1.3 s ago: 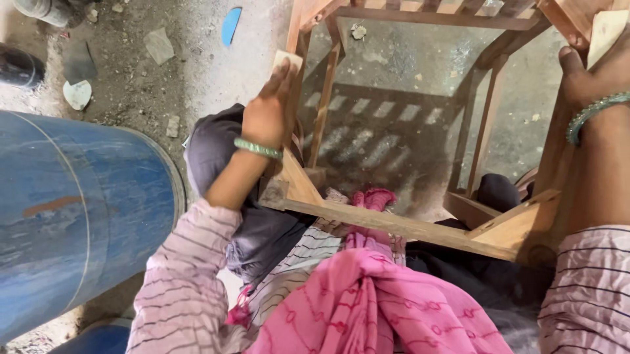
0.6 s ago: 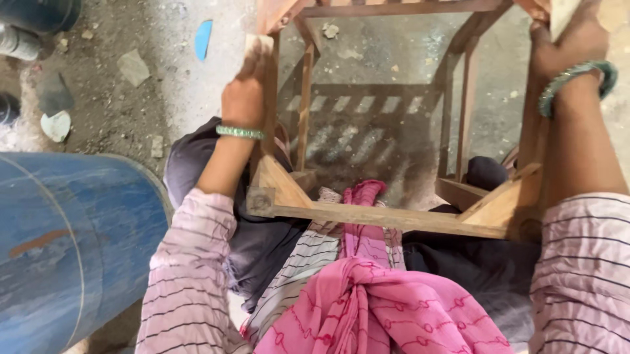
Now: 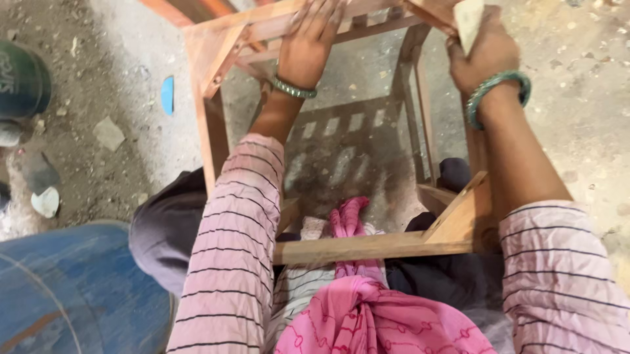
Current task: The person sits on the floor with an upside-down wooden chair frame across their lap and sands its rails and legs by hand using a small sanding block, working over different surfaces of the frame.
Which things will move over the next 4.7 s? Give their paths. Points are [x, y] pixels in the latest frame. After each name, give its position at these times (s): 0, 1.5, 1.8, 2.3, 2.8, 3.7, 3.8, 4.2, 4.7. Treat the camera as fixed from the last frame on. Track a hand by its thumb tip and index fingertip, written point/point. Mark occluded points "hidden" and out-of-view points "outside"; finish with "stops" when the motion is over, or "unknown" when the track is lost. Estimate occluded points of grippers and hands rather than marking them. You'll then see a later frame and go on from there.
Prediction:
small pale sandpaper piece: hidden hidden hidden hidden hidden hidden hidden [256, 104] [281, 89]
folded cream sandpaper piece: [469, 23] [456, 41] [463, 34] [462, 32] [456, 34] [456, 22] [458, 17] [463, 4] [466, 10]
left hand: [323, 31]/[334, 6] [290, 30]/[290, 11] [326, 14]/[320, 17] unknown
right hand: [454, 43]/[490, 13] [442, 48]/[462, 34] [447, 47]/[471, 24] [448, 46]/[476, 19] [441, 49]/[469, 26] [437, 34]/[465, 18] [436, 34]/[467, 16] [442, 23]/outside [446, 26]/outside

